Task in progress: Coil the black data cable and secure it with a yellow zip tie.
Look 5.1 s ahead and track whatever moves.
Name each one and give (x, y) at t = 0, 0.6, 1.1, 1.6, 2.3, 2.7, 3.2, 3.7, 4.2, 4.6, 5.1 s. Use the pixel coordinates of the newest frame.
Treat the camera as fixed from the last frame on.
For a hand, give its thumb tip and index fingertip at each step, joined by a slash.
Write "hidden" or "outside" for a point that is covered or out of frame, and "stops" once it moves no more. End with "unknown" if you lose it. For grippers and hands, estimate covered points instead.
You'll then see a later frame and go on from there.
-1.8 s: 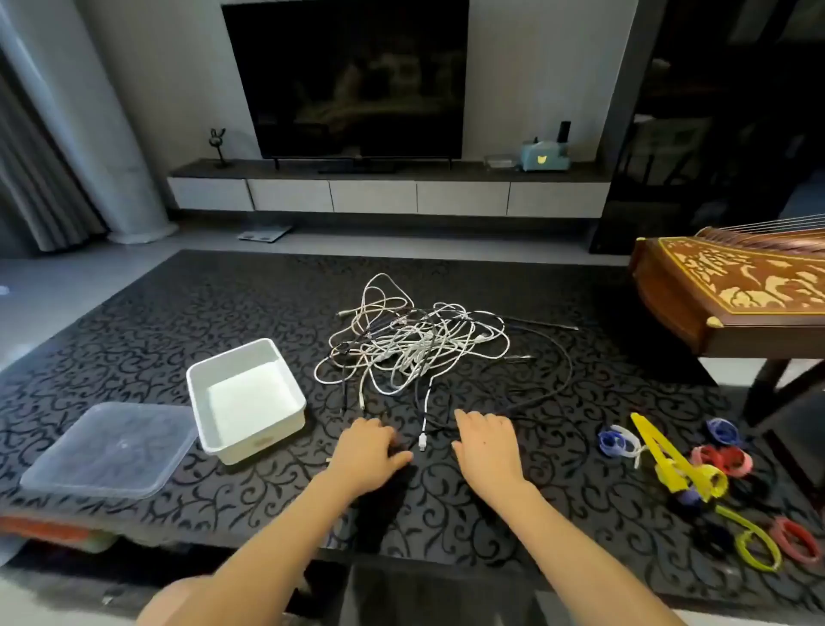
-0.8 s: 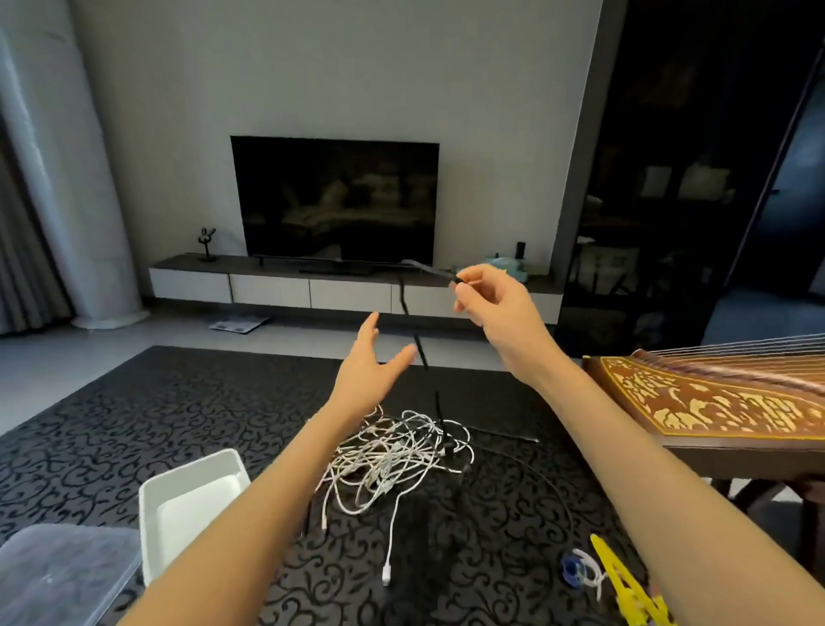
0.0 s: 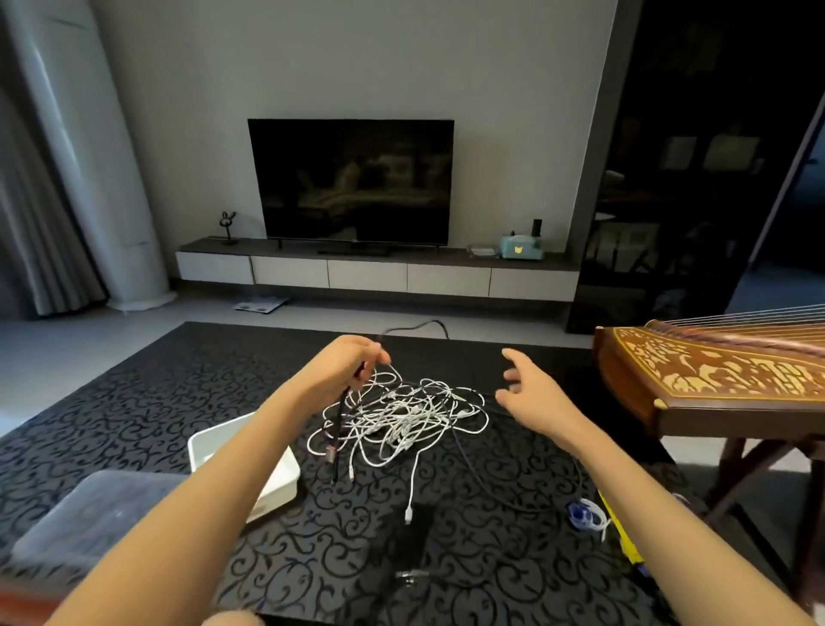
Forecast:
black data cable: (400, 330) (438, 392) (429, 390) (416, 441) (406, 394) (409, 392) (399, 393) (430, 414) (432, 428) (427, 428) (397, 374)
left hand: (378, 350)/(388, 364) (416, 401)/(404, 392) (440, 406)/(474, 444) (396, 368)/(426, 390) (437, 374)/(435, 413) (428, 411)/(437, 423) (399, 404)/(394, 410) (437, 404)/(448, 445) (423, 382)/(463, 404) (426, 366)/(434, 404) (377, 307)/(387, 331)
right hand: (493, 393)/(498, 354) (461, 391)/(463, 395) (490, 394)/(496, 405) (429, 462)/(432, 442) (442, 367)/(438, 376) (435, 354)/(449, 384) (459, 403)/(456, 412) (436, 397)/(447, 429) (429, 395)/(423, 401) (441, 382)/(442, 373) (426, 473)/(418, 501)

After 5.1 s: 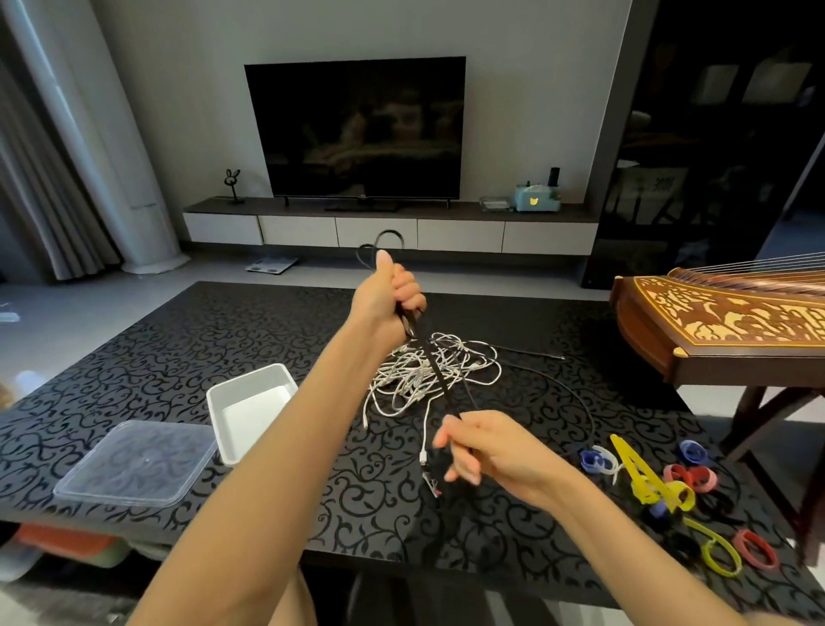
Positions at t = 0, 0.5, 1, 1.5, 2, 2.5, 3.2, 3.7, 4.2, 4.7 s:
black data cable: (407, 320) (404, 335) (451, 356) (429, 363) (442, 365) (417, 350) (420, 348) (396, 350) (454, 389) (472, 454)
left hand: (385, 251)/(396, 276) (441, 295)/(412, 328) (475, 374)/(468, 383) (443, 336)/(432, 375) (457, 329)/(469, 387) (410, 294)/(416, 329) (408, 300)/(421, 320) (413, 329)/(405, 330) (483, 424)/(470, 407) (470, 470)/(481, 468)
right hand: (438, 417)/(431, 444) (471, 334)/(462, 349) (482, 272)/(485, 304) (464, 316)/(469, 354) (447, 330)/(463, 363) (464, 355)/(436, 385) (427, 419)/(424, 419) (480, 415)/(458, 402) (464, 399)/(453, 336) (475, 494)/(456, 434)

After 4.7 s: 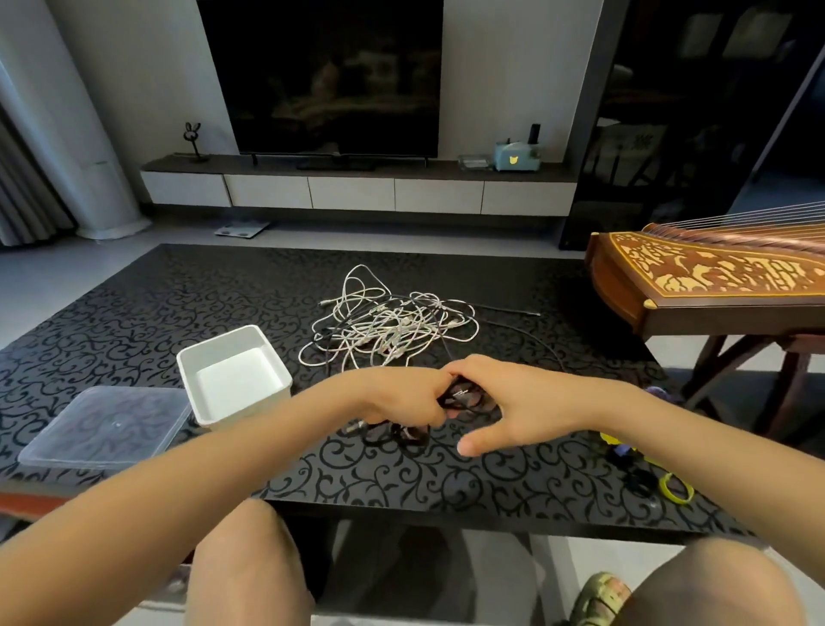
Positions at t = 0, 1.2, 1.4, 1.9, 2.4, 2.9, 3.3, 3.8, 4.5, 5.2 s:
black data cable: (449, 401) (488, 488) (463, 478) (521, 454) (499, 403) (516, 405) (571, 384) (573, 382) (505, 379) (483, 367)
yellow cable tie: (614, 413) (614, 413) (614, 413) (614, 413) (608, 406) (625, 392) (626, 392) (677, 372) (540, 381) (527, 361)
yellow cable tie: (602, 415) (602, 415) (602, 415) (602, 415) (602, 415) (610, 390) (608, 391) (605, 402) (611, 407) (611, 407)
left hand: (447, 417)/(458, 415) (489, 512)/(483, 511) (521, 496)/(513, 498) (538, 457)/(522, 476) (512, 369)/(517, 390) (536, 372)/(540, 389) (598, 373)/(581, 378) (585, 380)/(578, 384) (513, 349)/(518, 367) (514, 352)/(512, 373)
right hand: (451, 437)/(433, 383) (494, 494)/(511, 482) (503, 472)/(502, 467) (531, 454)/(536, 451) (612, 408)/(634, 414) (624, 395)/(621, 405) (619, 395)/(611, 396) (669, 381)/(664, 385) (532, 386)/(529, 389) (532, 388)/(528, 360)

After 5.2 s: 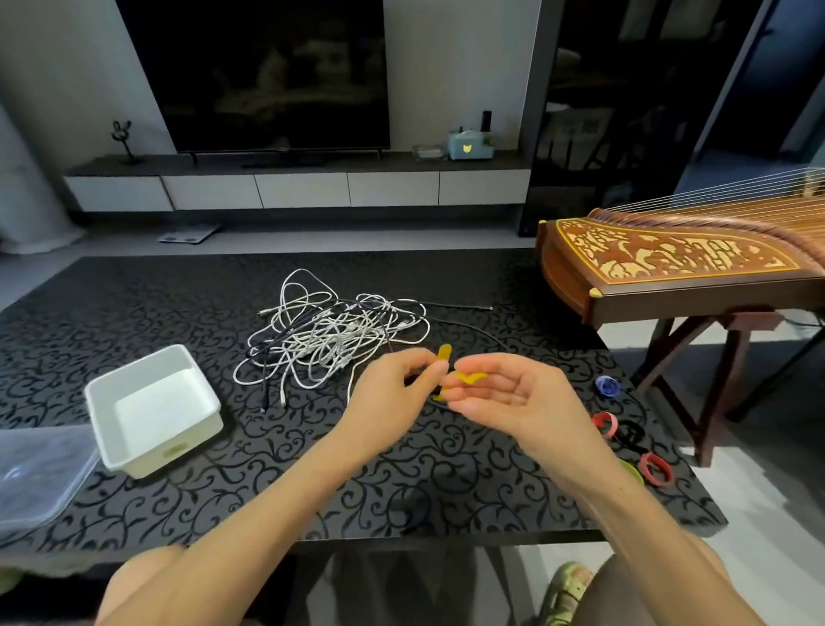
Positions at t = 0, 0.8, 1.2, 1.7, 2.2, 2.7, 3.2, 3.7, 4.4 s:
black data cable: (412, 381) (450, 404) (457, 401) (451, 401) (453, 402) (452, 409) (465, 412) (476, 418) (453, 359)
yellow cable tie: (454, 374) (469, 388) (474, 387) (466, 396) (466, 394) (465, 401) (463, 398) (478, 403) (466, 359)
left hand: (444, 362)/(444, 385) (456, 381)/(457, 396) (463, 379)/(459, 391) (457, 379)/(463, 388) (456, 381)/(461, 393) (459, 379)/(460, 394) (461, 384)/(470, 392) (464, 394)/(476, 400) (442, 347)/(466, 313)
right hand: (458, 405)/(452, 375) (473, 359)/(466, 359) (477, 361)/(469, 355) (474, 369)/(463, 364) (476, 376)/(474, 377) (468, 380)/(471, 389) (481, 391)/(495, 398) (500, 369)/(526, 390) (487, 372)/(502, 401)

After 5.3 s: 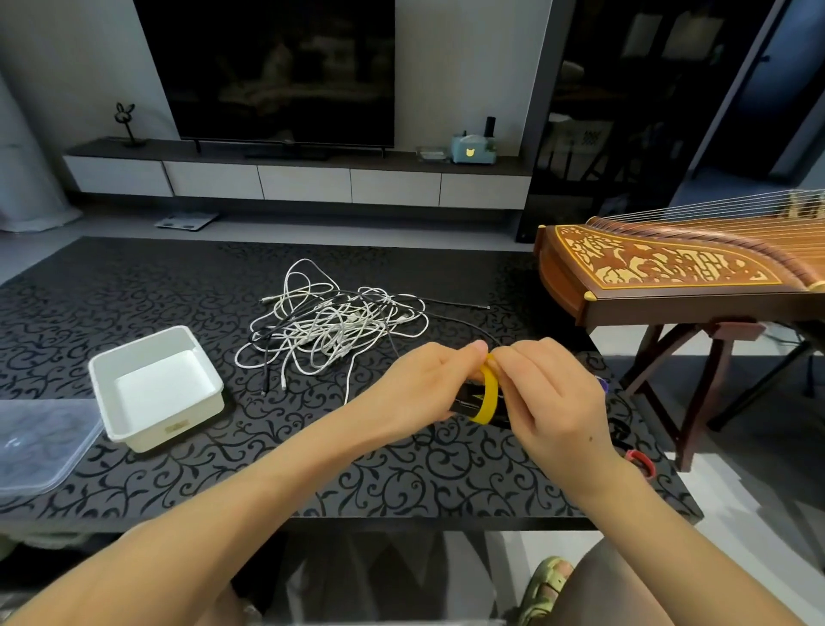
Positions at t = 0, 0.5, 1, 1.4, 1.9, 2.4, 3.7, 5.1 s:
black data cable: (467, 400) (500, 379) (503, 379) (502, 370) (495, 370) (480, 395) (396, 459) (479, 409)
yellow cable tie: (489, 394) (524, 380) (533, 377) (529, 366) (516, 363) (494, 387) (444, 411) (496, 417)
left hand: (487, 336)/(472, 406) (517, 336)/(481, 385) (525, 342)/(479, 384) (513, 330)/(481, 378) (496, 347)/(492, 351) (468, 402)/(452, 416) (441, 443)/(440, 460) (475, 411)/(478, 420)
right hand: (496, 359)/(491, 352) (536, 341)/(526, 344) (538, 338)/(530, 343) (528, 322)/(533, 334) (529, 373)/(521, 375) (505, 388)/(512, 394) (448, 423)/(435, 426) (496, 456)/(497, 485)

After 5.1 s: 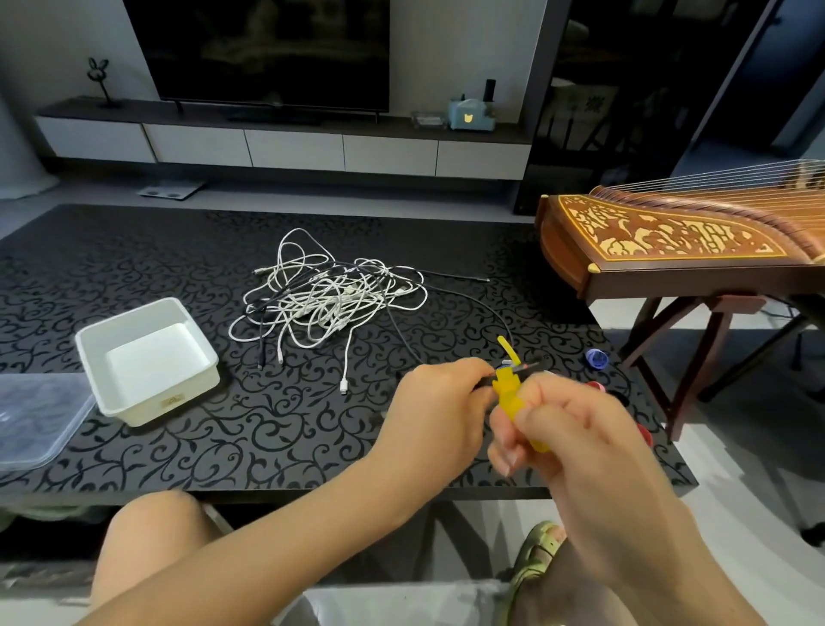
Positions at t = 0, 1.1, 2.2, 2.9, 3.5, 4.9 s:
black data cable: (487, 382) (463, 365) (445, 405) (431, 413) (490, 417) (488, 383)
yellow cable tie: (508, 391) (478, 358) (459, 381) (477, 358) (485, 413) (491, 394)
left hand: (483, 384)/(486, 393) (446, 384)/(449, 380) (441, 350)/(440, 370) (469, 345)/(468, 390) (481, 402)/(456, 438) (393, 397)/(394, 402)
right hand: (511, 431)/(515, 461) (476, 361)/(491, 360) (471, 390)/(459, 398) (475, 381)/(477, 410) (480, 404)/(463, 402) (490, 385)/(484, 380)

